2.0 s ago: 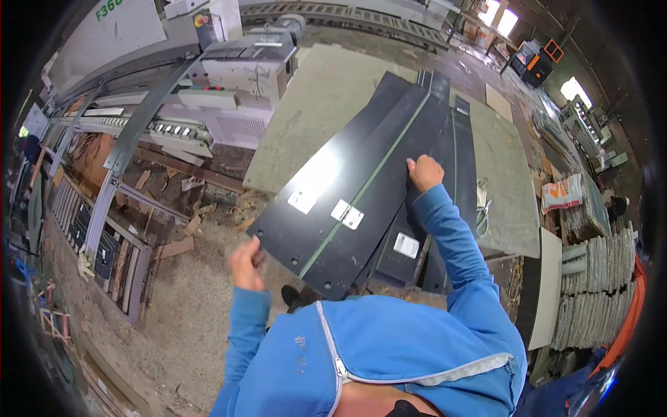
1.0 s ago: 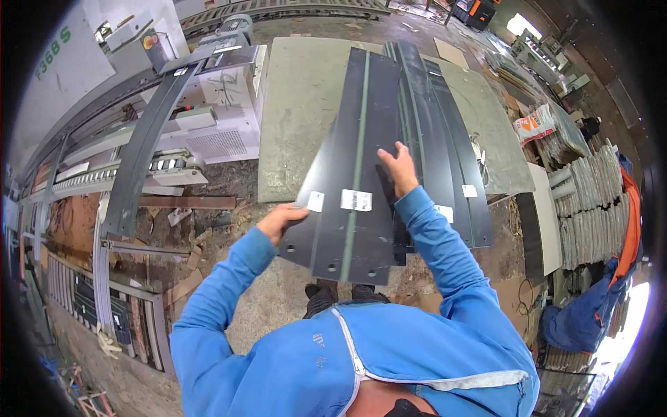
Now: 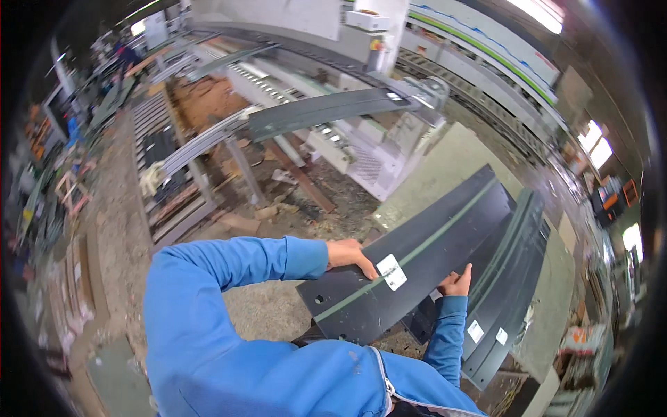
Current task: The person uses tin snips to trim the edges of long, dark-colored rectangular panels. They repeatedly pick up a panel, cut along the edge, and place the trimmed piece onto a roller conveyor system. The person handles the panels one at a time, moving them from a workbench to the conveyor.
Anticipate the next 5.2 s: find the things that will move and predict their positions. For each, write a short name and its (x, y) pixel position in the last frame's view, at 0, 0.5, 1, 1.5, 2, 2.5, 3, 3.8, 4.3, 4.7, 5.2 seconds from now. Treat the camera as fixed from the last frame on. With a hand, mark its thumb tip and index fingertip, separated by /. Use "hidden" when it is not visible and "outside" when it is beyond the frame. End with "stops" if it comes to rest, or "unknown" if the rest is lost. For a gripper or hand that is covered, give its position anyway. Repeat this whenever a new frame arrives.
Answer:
dark green-striped panels with white label: (417, 250) (329, 231) (104, 180) (85, 186) (102, 181) (121, 170) (127, 164) (133, 164) (141, 162) stops
left hand: (373, 278)/(369, 270) (270, 299)/(254, 265) (110, 266)/(104, 259) (85, 232)/(85, 238) (101, 212)/(103, 220) (124, 190)/(125, 195) (135, 193)/(137, 198) (142, 190)/(142, 197) (127, 210)/(128, 210) (122, 181)/(124, 185) (247, 98)/(246, 97)
right hand: (464, 259)/(450, 255) (385, 209)/(372, 203) (148, 158)/(142, 161) (116, 194)/(111, 201) (130, 191)/(130, 200) (140, 167)/(144, 170) (160, 171)/(166, 163) (160, 168)/(166, 160) (137, 155)/(141, 152) (192, 159)/(199, 163) (353, 171)/(350, 185)

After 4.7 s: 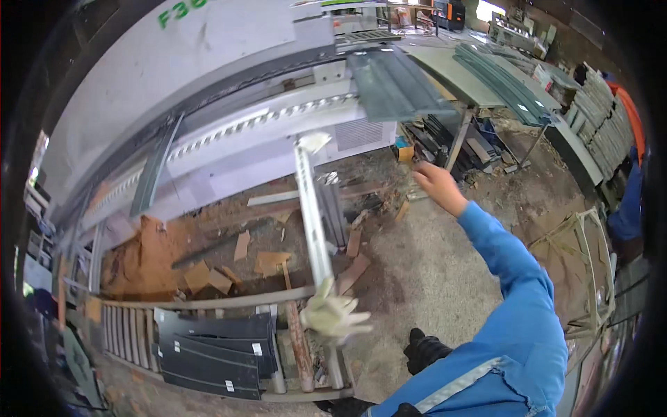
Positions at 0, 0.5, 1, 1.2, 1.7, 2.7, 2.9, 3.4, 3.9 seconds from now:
plain dark panel with white label: hidden hidden (484, 47) (484, 47) (484, 47) (484, 47) (484, 47) (484, 47) (516, 63)
long dark panel with green stripe: (412, 81) (412, 81) (422, 70) (431, 72) (477, 69) (550, 115) (557, 128) hidden hidden
long dark panel with smudged green stripe: (375, 85) (375, 85) (390, 70) (393, 63) (406, 60) (527, 69) (532, 73) (525, 78) (519, 75)
left hand: (237, 407)/(244, 405) (334, 107)/(325, 112) (352, 84)/(347, 97) (365, 85)/(360, 96) (372, 86)/(371, 96) (498, 67)/(497, 73) (507, 74)/(505, 80) (498, 92)/(493, 100) (515, 118)/(508, 122)
right hand: (415, 179)/(418, 177) (448, 95)/(448, 108) (438, 102)/(435, 109) (455, 103)/(454, 112) (502, 97)/(499, 104) (549, 101)/(551, 110) (550, 96)/(548, 104) (537, 103)/(534, 94) (533, 97)/(538, 95)

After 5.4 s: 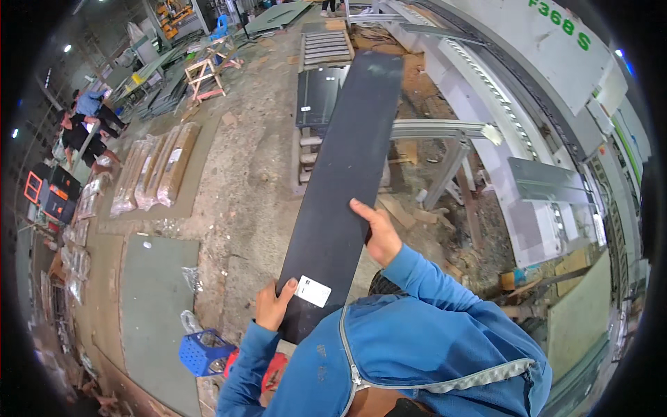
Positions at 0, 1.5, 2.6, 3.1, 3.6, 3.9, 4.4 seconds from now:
plain dark panel with white label: (344, 188) (323, 94) (333, 94) stops
long dark panel with green stripe: (547, 180) (547, 180) (547, 180) (552, 191) (549, 210) (552, 251) (571, 287)
long dark panel with green stripe: (438, 33) (438, 33) (438, 33) (438, 33) (438, 33) (502, 126) (507, 134)
left hand: (294, 283)/(282, 292) (315, 108)/(309, 118) (303, 123)/(306, 128) (429, 97)/(429, 106) (463, 80)/(452, 79) (477, 95)/(468, 106) (490, 113)/(476, 116)
right hand: (356, 203)/(347, 205) (329, 110)/(334, 116) (358, 72)/(361, 72) (539, 205)/(527, 207) (536, 225)/(533, 223) (540, 286)/(532, 284) (543, 330)/(535, 326)

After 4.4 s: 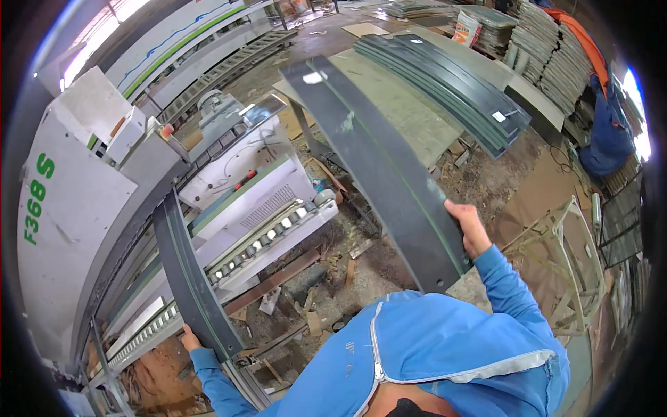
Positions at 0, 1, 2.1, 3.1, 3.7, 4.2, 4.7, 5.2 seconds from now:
long dark panel with green stripe: (380, 172) (487, 84) (478, 82) (478, 82) (478, 82) hidden hidden hidden
long dark panel with green stripe: (190, 276) (224, 228) (237, 230) (237, 230) (237, 230) (237, 230) (237, 230) hidden
stack of narrow dark green-edged panels: (448, 89) (448, 89) (441, 99) (461, 159) (426, 298) outside outside outside
left hand: (183, 321)/(193, 331) (274, 228)/(272, 231) (470, 135)/(452, 149) (524, 235)/(494, 252) (525, 357)/(493, 387) outside outside outside
right hand: (448, 203)/(443, 214) (522, 100)/(526, 106) (483, 133)/(488, 128) (463, 157)/(456, 167) (429, 281)/(421, 293) outside outside outside

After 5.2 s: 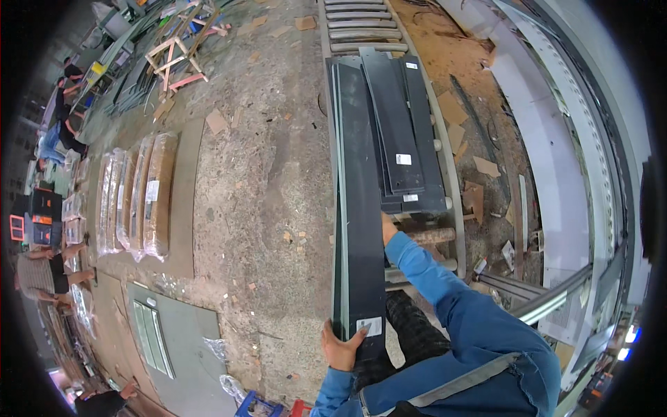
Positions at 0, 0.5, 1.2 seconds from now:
stack of narrow dark green-edged panels: (357, 203) (366, 152) (373, 124)
left hand: (365, 330)/(328, 320) (373, 235)/(358, 235) (370, 213)/(361, 210)
right hand: (367, 209)/(359, 205) (379, 152)/(371, 159) (417, 192)/(418, 192)

